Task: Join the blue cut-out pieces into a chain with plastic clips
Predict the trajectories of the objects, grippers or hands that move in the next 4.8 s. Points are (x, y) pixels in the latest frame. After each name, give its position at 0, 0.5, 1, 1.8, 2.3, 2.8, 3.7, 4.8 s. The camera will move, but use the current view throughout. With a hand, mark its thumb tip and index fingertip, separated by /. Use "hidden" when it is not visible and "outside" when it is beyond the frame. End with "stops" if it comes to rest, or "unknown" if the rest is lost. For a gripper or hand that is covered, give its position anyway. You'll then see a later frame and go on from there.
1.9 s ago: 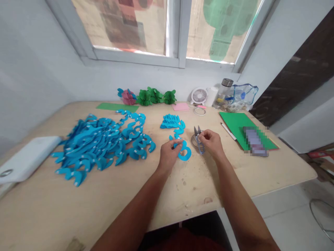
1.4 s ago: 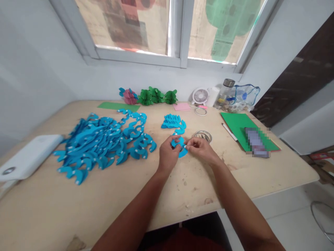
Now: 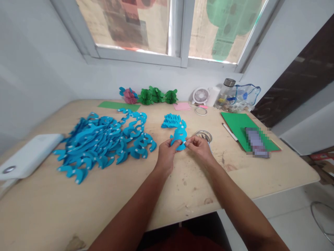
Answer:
blue curved cut-out piece: (180, 145) (181, 146) (181, 147) (181, 146) (181, 145) (182, 147) (181, 150) (175, 150)
left hand: (183, 141)/(183, 140) (184, 141)/(183, 141) (184, 143)/(184, 142) (184, 144)/(183, 145) (184, 143)/(183, 143) (186, 144)/(184, 144) (184, 141)/(183, 141) (172, 136)/(174, 140)
right hand: (185, 143)/(187, 145) (185, 144)/(188, 146) (185, 145)/(187, 146) (185, 145)/(187, 146) (187, 142)/(187, 144) (187, 143)/(187, 146) (183, 147)/(186, 150) (176, 157)/(180, 160)

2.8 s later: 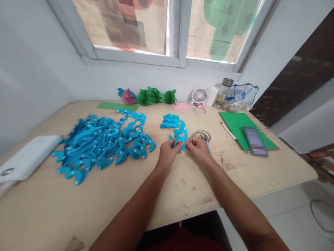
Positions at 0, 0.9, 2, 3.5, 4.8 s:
blue curved cut-out piece: (181, 146) (180, 150) (174, 150) (169, 149) (169, 149)
bunch of loose blue cut-out pieces: (142, 146) (142, 146) (142, 146) (139, 142) (135, 146)
left hand: (184, 144)/(183, 144) (183, 141)/(182, 141) (171, 136)/(173, 140) (146, 143)/(147, 139) (136, 135)/(130, 130)
right hand: (185, 143)/(186, 145) (182, 147)/(185, 150) (175, 157)/(179, 160) (175, 156)/(175, 160) (175, 157)/(176, 161)

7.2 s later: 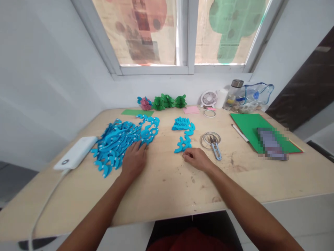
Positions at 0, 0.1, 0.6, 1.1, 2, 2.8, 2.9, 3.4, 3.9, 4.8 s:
blue curved cut-out piece: (179, 149) (179, 149) (179, 149) (182, 148) (187, 150) (184, 144) (184, 144) (181, 144) (175, 146) (180, 149)
left hand: (146, 151)/(148, 145) (149, 152)/(150, 147) (178, 152)/(177, 151) (180, 152)/(179, 150) (185, 148)/(182, 146) (186, 141)/(183, 143) (185, 141)/(183, 141) (180, 139)/(178, 142) (174, 138)/(173, 140) (180, 143)/(180, 148)
right hand: (184, 156)/(185, 160) (184, 157)/(184, 159) (184, 157)/(185, 160) (187, 147)/(186, 152) (188, 145)/(189, 145) (187, 148)/(186, 148) (187, 148)/(187, 150) (185, 151)/(186, 153) (196, 146)/(193, 146) (188, 151)/(185, 147)

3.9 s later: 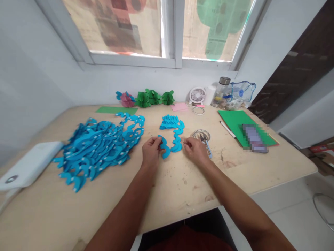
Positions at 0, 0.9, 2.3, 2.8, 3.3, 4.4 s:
blue curved cut-out piece: (164, 147) (170, 150) (163, 147) (163, 147) hidden (162, 147)
left hand: (163, 139)/(162, 141) (170, 144)/(170, 149) (162, 138)/(160, 142) (162, 139)/(160, 142) unknown
right hand: (186, 146)/(184, 146) (179, 152)/(175, 147) unknown

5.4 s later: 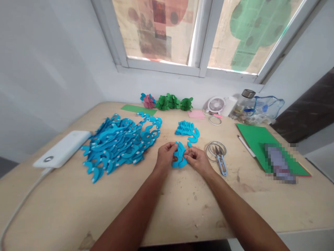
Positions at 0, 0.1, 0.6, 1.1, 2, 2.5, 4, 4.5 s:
grey-blue thread snips: (220, 161) (220, 161) (220, 161) (220, 161) (220, 161) (220, 161) (221, 156) (230, 153)
blue curved cut-out piece: (179, 155) (179, 155) (178, 155) (178, 156) (178, 157) (175, 157) (194, 163) (194, 162)
left hand: (180, 146)/(179, 148) (179, 146)/(179, 148) (180, 145)/(180, 149) (180, 146)/(179, 150) (181, 144)/(181, 147) (178, 145)/(178, 144) (194, 161)/(203, 159) (191, 159)/(199, 157)
right hand: (184, 157)/(185, 158) (184, 157)/(185, 158) (184, 159)/(184, 158) (184, 158)/(183, 158) (188, 151)/(189, 155) (190, 152)/(191, 155) (220, 161)/(220, 155) (231, 152)/(227, 156)

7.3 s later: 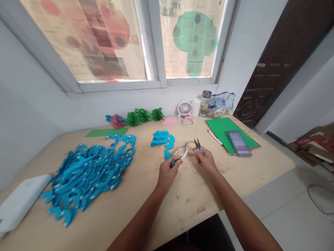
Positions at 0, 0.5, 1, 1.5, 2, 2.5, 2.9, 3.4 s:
grey-blue thread snips: (200, 148) (193, 152) (195, 152) (193, 158) (189, 162) (195, 156) (194, 157) (199, 151)
right hand: (193, 149)/(193, 153) (189, 155)/(189, 160) (188, 157)/(188, 156) (185, 160)/(184, 157) (184, 163)/(179, 161) (190, 155)/(187, 150) (189, 158)/(186, 154) (191, 153)/(191, 154)

